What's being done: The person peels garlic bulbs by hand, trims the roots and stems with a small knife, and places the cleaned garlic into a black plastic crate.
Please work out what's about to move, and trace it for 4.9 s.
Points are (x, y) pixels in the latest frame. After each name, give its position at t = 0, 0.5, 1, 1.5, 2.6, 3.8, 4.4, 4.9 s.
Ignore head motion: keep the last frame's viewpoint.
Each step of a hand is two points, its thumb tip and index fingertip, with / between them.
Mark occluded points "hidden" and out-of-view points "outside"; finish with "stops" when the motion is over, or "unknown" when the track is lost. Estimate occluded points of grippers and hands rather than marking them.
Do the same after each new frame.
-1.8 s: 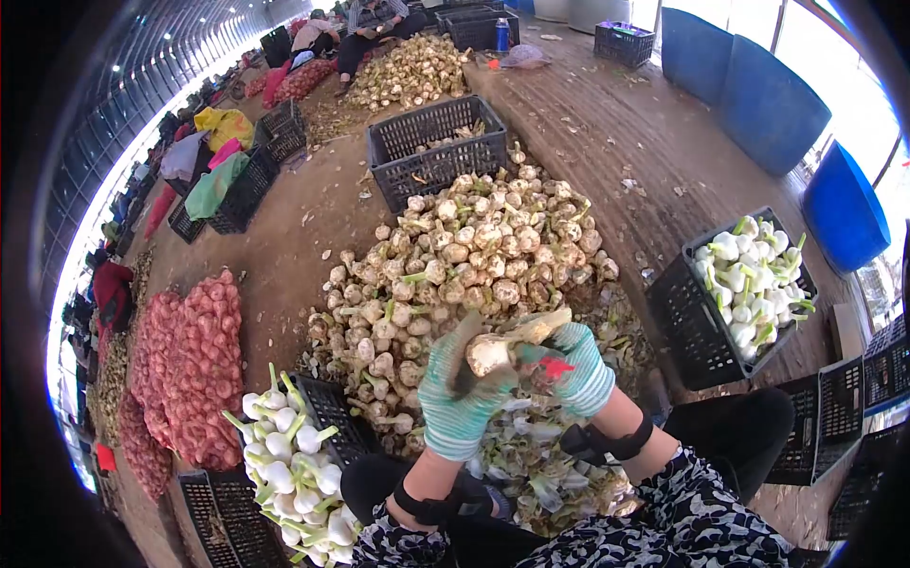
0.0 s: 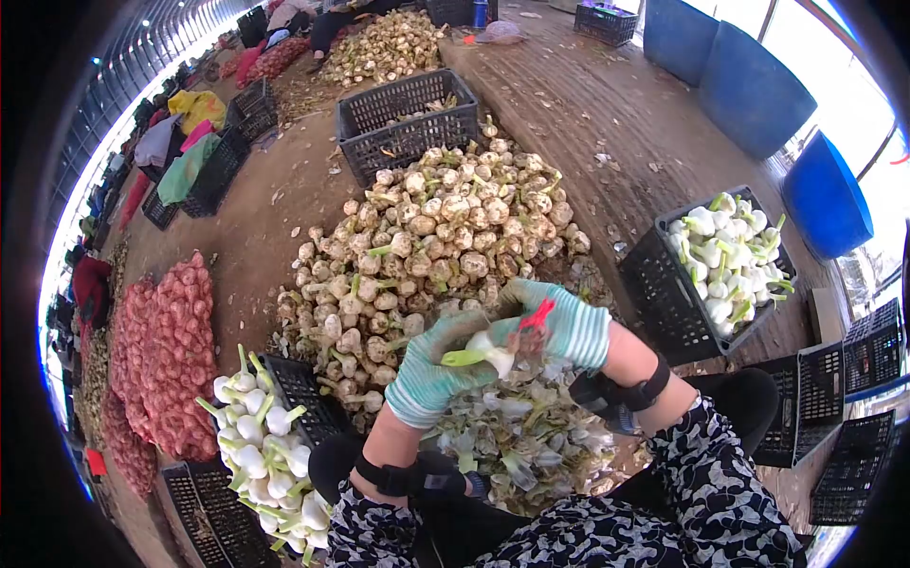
small knife with red-wrapped handle: (530, 331) (490, 377) (520, 334) (713, 260) (546, 302) (478, 338) (544, 326) (528, 322)
garlic bulb with thin green stem: (486, 351) (469, 331) (408, 338) hidden hidden hidden hidden hidden
garlic bulb with short green stem: hidden hidden hidden hidden (471, 316) (452, 325) (463, 330) (464, 341)
left hand: (499, 371)/(486, 318) (492, 350)/(465, 294) (388, 313)/(411, 278) (439, 299)/(454, 297) (473, 316)/(470, 294) (438, 314)/(443, 300) (459, 334)/(460, 302) (478, 363)/(466, 304)
right hand: (518, 286)/(500, 300) (486, 361)/(493, 341) (506, 341)/(498, 312) (711, 256)/(723, 248) (516, 290)/(502, 268) (482, 316)/(477, 309) (530, 320)/(510, 319) (524, 330)/(523, 301)

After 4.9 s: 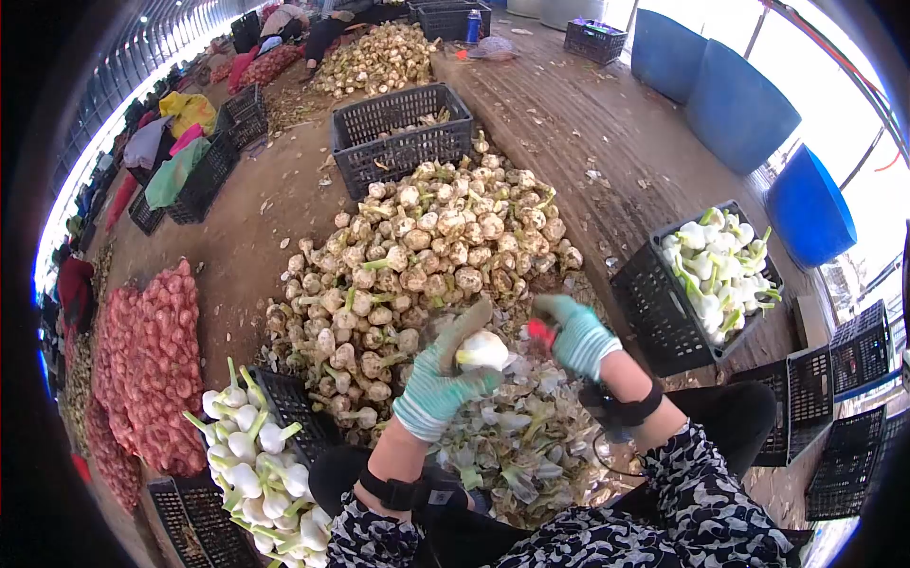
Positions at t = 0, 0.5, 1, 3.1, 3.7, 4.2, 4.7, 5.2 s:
small knife with red-wrapped handle: (536, 335) (524, 363) (523, 365) (764, 235) (485, 318) (517, 303) (525, 324) (527, 317)
large garlic bulb with long stem: hidden hidden hidden hidden hidden (497, 316) (442, 304) (459, 314)
left hand: (498, 376)/(482, 317) (504, 374)/(485, 318) (501, 368)/(485, 318) (450, 313)/(464, 304) (370, 302)/(377, 297) (384, 299)/(387, 291) (457, 319)/(428, 283) (481, 343)/(430, 280)
right hand: (532, 342)/(531, 314) (514, 352)/(508, 336) (525, 332)/(520, 329) (761, 226)/(756, 225) (497, 320)/(491, 303) (510, 305)/(505, 304) (490, 315)/(480, 292) (521, 279)/(490, 283)

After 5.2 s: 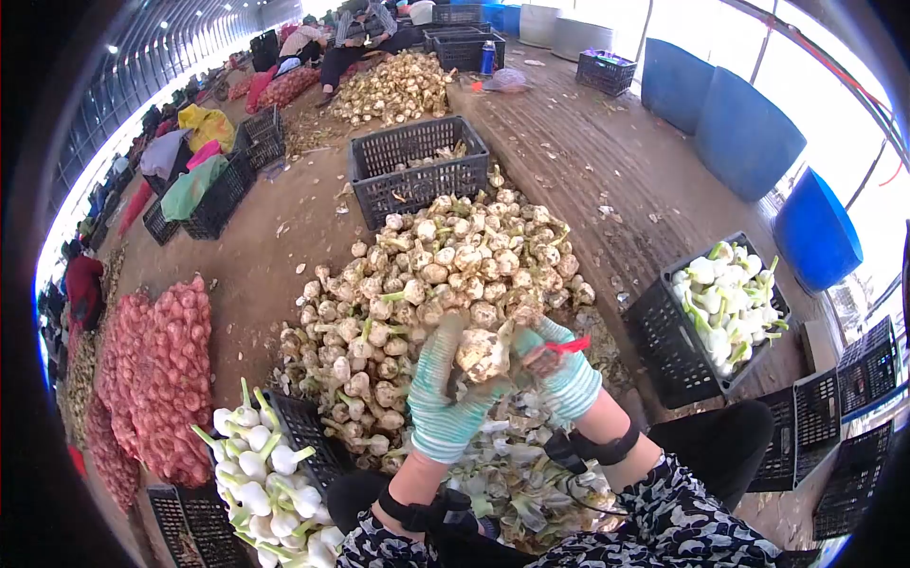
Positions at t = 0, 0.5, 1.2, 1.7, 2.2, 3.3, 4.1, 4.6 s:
small knife with red-wrapped handle: (545, 356) (518, 368) (585, 351) (573, 348) (566, 359) (538, 388) (482, 405) (523, 394)
large garlic bulb with long stem: (482, 354) (466, 355) (495, 373) (489, 386) (499, 374) (459, 386) (452, 390) (251, 468)
left hand: (503, 381)/(458, 322) (463, 363)/(451, 327) (475, 364)/(501, 342) (479, 406)/(494, 355) (514, 395)/(494, 350) (441, 353)/(458, 347) (427, 365)/(441, 362) (279, 484)/(271, 479)
right hand: (540, 320)/(511, 324) (499, 361)/(499, 334) (572, 339)/(543, 333) (580, 318)/(559, 322) (556, 327)/(535, 337) (525, 379)/(523, 339) (471, 404)/(460, 386) (520, 392)/(510, 388)

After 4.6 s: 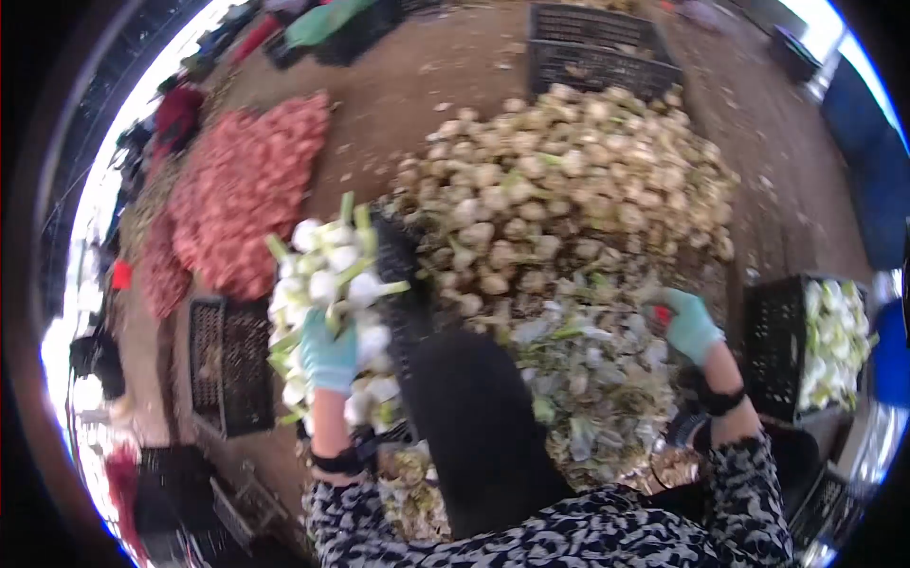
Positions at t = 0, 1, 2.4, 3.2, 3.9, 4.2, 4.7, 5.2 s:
small knife with red-wrapped handle: (660, 315) (643, 353) (684, 316) (714, 321) (713, 313) (708, 315) (719, 319) (656, 342)
large garlic bulb with green stem: hidden (653, 291) (650, 282) (689, 326) (672, 316) (675, 316) (681, 318) (644, 304)
left hand: (352, 318)/(344, 308) (630, 273)/(638, 285) (664, 283)/(643, 248) (692, 349)/(686, 280) (682, 343)/(676, 275) (683, 342)/(672, 276) (680, 335)/(678, 280) (644, 265)/(658, 263)
right hand: (659, 313)/(650, 303) (642, 317)/(687, 250) (701, 282)/(690, 275) (703, 303)/(693, 291) (706, 297)/(702, 293) (704, 314)/(703, 292) (709, 295)/(701, 296) (678, 339)/(666, 313)

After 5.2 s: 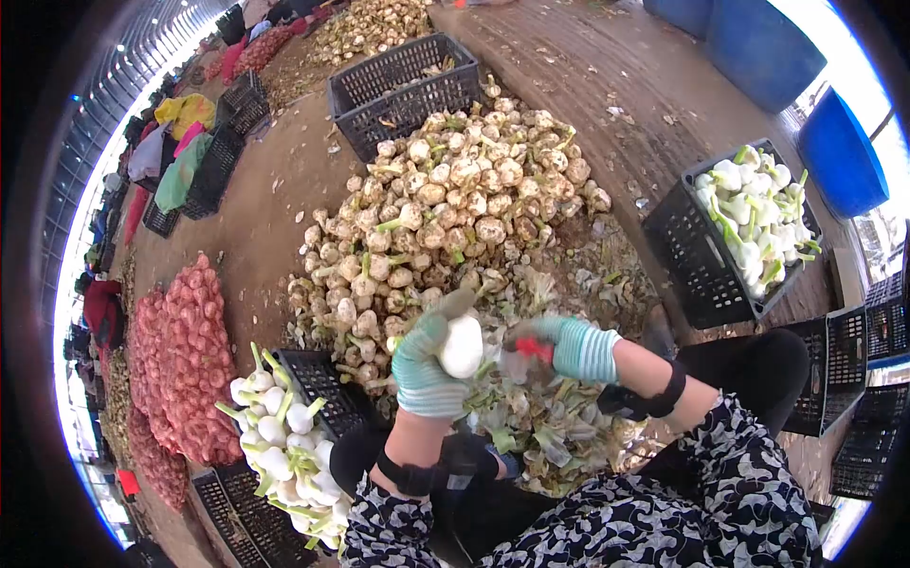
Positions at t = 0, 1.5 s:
small knife with red-wrapped handle: (525, 354) (486, 423)
right hand: (548, 337)/(520, 323) (473, 385)/(469, 370)

